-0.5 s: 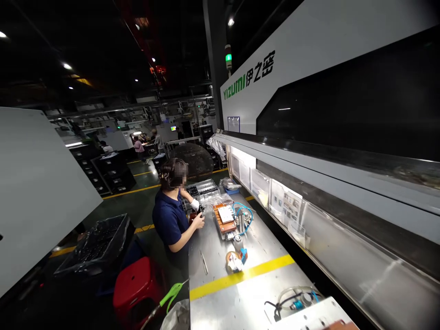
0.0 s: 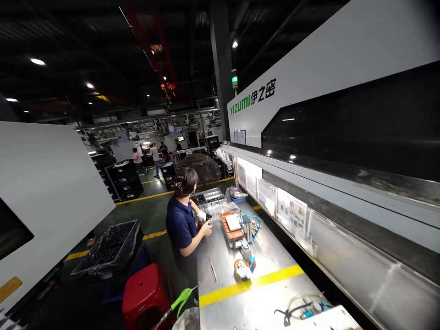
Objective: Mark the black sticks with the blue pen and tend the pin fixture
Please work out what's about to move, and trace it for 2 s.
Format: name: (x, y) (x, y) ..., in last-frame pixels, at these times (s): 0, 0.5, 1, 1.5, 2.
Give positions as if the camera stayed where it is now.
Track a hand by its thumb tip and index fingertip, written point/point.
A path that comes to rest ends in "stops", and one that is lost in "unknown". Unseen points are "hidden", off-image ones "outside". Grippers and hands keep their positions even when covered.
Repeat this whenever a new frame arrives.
left hand: (227, 228)/(226, 219) outside outside outside outside

